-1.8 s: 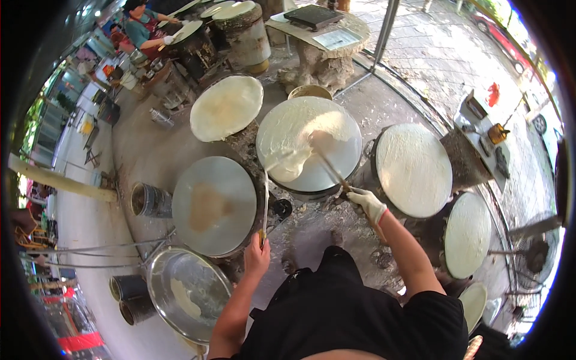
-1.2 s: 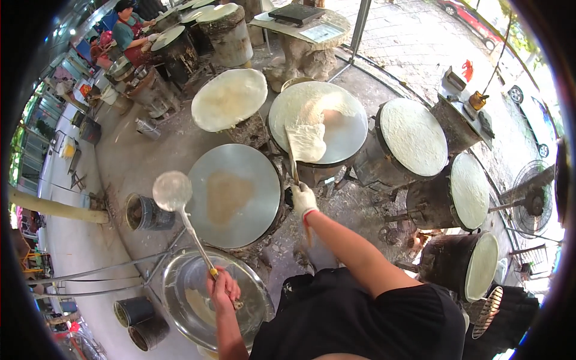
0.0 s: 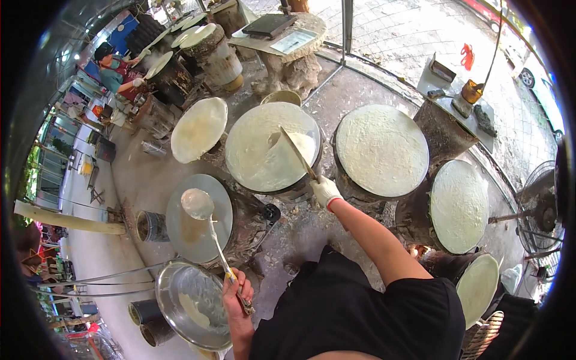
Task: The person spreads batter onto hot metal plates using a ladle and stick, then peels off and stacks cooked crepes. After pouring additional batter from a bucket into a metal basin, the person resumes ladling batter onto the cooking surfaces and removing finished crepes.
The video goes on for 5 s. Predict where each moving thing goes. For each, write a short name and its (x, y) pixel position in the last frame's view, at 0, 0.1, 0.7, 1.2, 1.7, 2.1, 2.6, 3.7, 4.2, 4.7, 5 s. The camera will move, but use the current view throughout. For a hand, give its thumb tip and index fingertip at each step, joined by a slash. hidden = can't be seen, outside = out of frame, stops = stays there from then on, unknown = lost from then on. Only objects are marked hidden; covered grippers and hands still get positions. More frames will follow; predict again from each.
metal ladle with yellow handle: (216, 241) (220, 240) (225, 233) (245, 224) (249, 219) (261, 184) (243, 192) (184, 211) (172, 224) (170, 244) (174, 253)
wooden spreading stick: (302, 159) (295, 187) (292, 161) (300, 154) (297, 136) (297, 185) (288, 182) (213, 205) (209, 211) (198, 213) (193, 223)
left hand: (235, 281)/(235, 272) (239, 280)/(239, 271) (232, 270)/(235, 262) (247, 256)/(250, 252) (255, 243)/(257, 245) (276, 206)/(272, 208) (249, 215)/(250, 218) (188, 234)/(185, 229) (177, 249)/(169, 237) (176, 276)/(168, 261) (180, 286)/(172, 271)
right hand: (313, 181)/(315, 182) (308, 201)/(310, 198) (308, 179)/(307, 173) (308, 171)/(310, 165) (309, 150)/(308, 149) (305, 200)/(303, 197) (301, 191)/(300, 188) (218, 215)/(222, 212) (214, 223)/(216, 217) (210, 221)/(212, 218) (204, 226)/(207, 223)

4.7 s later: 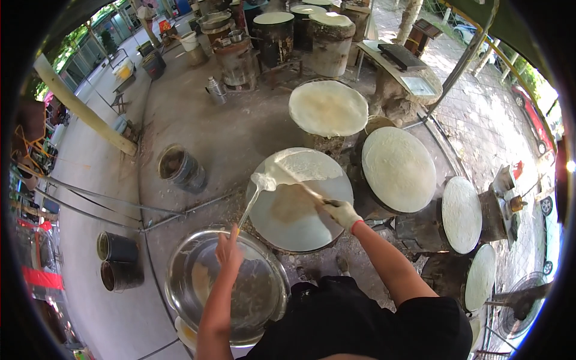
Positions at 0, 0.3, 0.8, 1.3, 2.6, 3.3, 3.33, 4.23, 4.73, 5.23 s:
metal ladle with yellow handle: (249, 206) (249, 219) (222, 229) (232, 296) (254, 314) (226, 340) (226, 341) (279, 320) (306, 300) (291, 300)
wooden spreading stick: (311, 191) (298, 199) (314, 173) (296, 204) (321, 221) (287, 267) (281, 267) (339, 243) (351, 244) (342, 208)
left hand: (234, 247)/(235, 226) (236, 262)/(236, 240) (250, 269)/(244, 260) (260, 307)/(257, 304) (280, 326)/(277, 322) (244, 358)/(246, 353) (244, 358)/(246, 353) (296, 341)/(297, 337) (322, 328)/(323, 323) (306, 328)/(307, 323)
right hand: (325, 207)/(323, 204) (318, 210)/(316, 206) (325, 184)/(323, 184) (321, 202)/(323, 205) (345, 221)/(343, 222) (295, 276)/(295, 272) (294, 274)/(294, 271) (349, 255)/(347, 253) (362, 254)/(360, 251) (351, 218)/(349, 210)

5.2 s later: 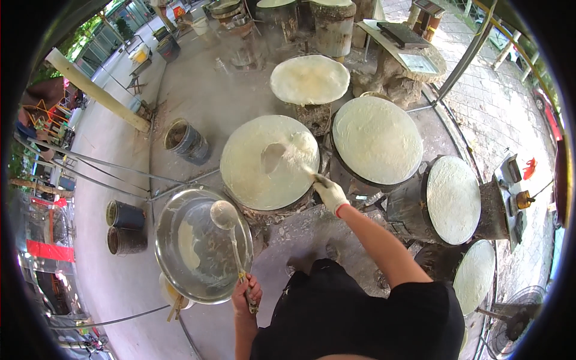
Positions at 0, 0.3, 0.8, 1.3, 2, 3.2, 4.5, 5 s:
metal ladle with yellow handle: (235, 248) (237, 240) (251, 231) (268, 248) (260, 206) (262, 268) (433, 347) (425, 356)
wooden spreading stick: (309, 171) (317, 167) (299, 165) (299, 168) (291, 201) (358, 213) outside outside
large thin round crepe: (475, 274) (475, 274) (475, 274) (475, 274) (475, 274) (475, 274) (441, 350) outside
left hand: (244, 281)/(247, 276) (243, 271)/(246, 267) (259, 264)/(262, 259) (275, 270)/(279, 269) (276, 228)/(275, 230) (266, 296)/(264, 296) (417, 355)/(417, 355) (416, 355)/(415, 356)
right hand: (316, 182)/(317, 175) (319, 183)/(320, 177) (311, 175)/(311, 175) (312, 171)/(312, 169) (308, 217)/(306, 217) (353, 229)/(353, 225) outside outside

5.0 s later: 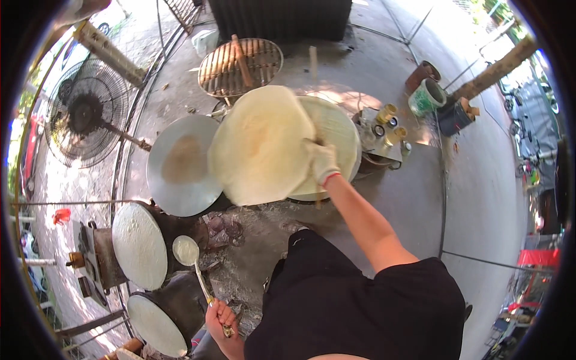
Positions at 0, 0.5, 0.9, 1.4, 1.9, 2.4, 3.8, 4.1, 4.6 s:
metal ladle with yellow handle: (201, 279) (217, 275) (215, 287) (208, 279) (203, 267) (210, 302) (396, 350) (400, 346) (402, 345)
wooden spreading stick: (316, 126) (363, 149) (322, 73) (238, 13) (235, 84) (213, 114) (379, 359) (370, 358) (376, 355)
large thin round crepe: (263, 144) (307, 147) (292, 136) (265, 86) (238, 61) (242, 66) stops
large thin round crepe: (337, 135) (313, 134) (289, 134) (274, 94) (246, 71) hidden hidden hidden hidden
left hand: (215, 301)/(216, 303) (228, 302)/(229, 301) (229, 308)/(229, 308) (226, 293)/(226, 293) (221, 281)/(223, 281) (236, 307)/(241, 310) (396, 346)/(397, 343) (395, 340)/(399, 337) (402, 339)/(403, 336)
right hand: (305, 141)/(304, 141) (353, 154)/(358, 156) (326, 122)/(330, 120) (258, 29)/(259, 28) (250, 76)/(250, 76) (235, 117)/(232, 111) (376, 359)/(373, 356) (368, 358)/(367, 354) (370, 356)/(369, 352)

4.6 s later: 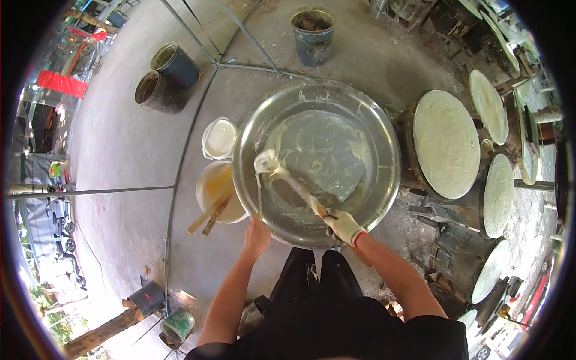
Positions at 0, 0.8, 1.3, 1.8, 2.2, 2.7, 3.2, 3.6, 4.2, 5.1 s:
metal ladle with yellow handle: (259, 193) (236, 174) (255, 170) (393, 298) outside outside outside outside outside outside
wooden spreading stick: (311, 200) (303, 184) (313, 186) (403, 300) outside outside outside outside outside outside
left hand: (264, 220)/(259, 217) (239, 229)/(237, 231) (251, 203)/(249, 214) (361, 321)/(357, 317) outside outside outside outside outside outside
right hand: (325, 218)/(323, 217) (321, 214)/(314, 207) (323, 211)/(316, 203) (385, 322)/(392, 310) outside outside outside outside outside outside

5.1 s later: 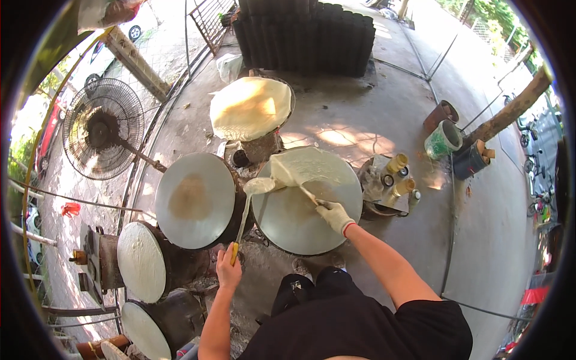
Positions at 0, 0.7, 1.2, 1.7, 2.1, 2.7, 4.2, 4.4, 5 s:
metal ladle with yellow handle: (244, 216) (238, 239) (279, 269) (291, 279) (281, 284) (211, 310) (309, 308) (305, 300) (297, 293)
wooden spreading stick: (309, 193) (300, 199) (305, 217) (322, 207) (343, 232) (283, 267) (351, 249) (358, 189) (355, 224)
left hand: (235, 259)/(232, 243) (265, 268)/(264, 269) (295, 302)/(289, 301) (305, 314)/(299, 311) (287, 318)/(280, 313) (241, 341)/(241, 338) (324, 330)/(327, 324) (320, 328)/(321, 320) (307, 322)/(307, 317)
right hand: (326, 206)/(325, 202) (326, 203)/(323, 203) (329, 211)/(326, 211) (337, 210)/(333, 210) (352, 240)/(346, 239) (286, 277)/(287, 273) (366, 261)/(363, 256) (365, 207)/(362, 201) (356, 231)/(354, 224)

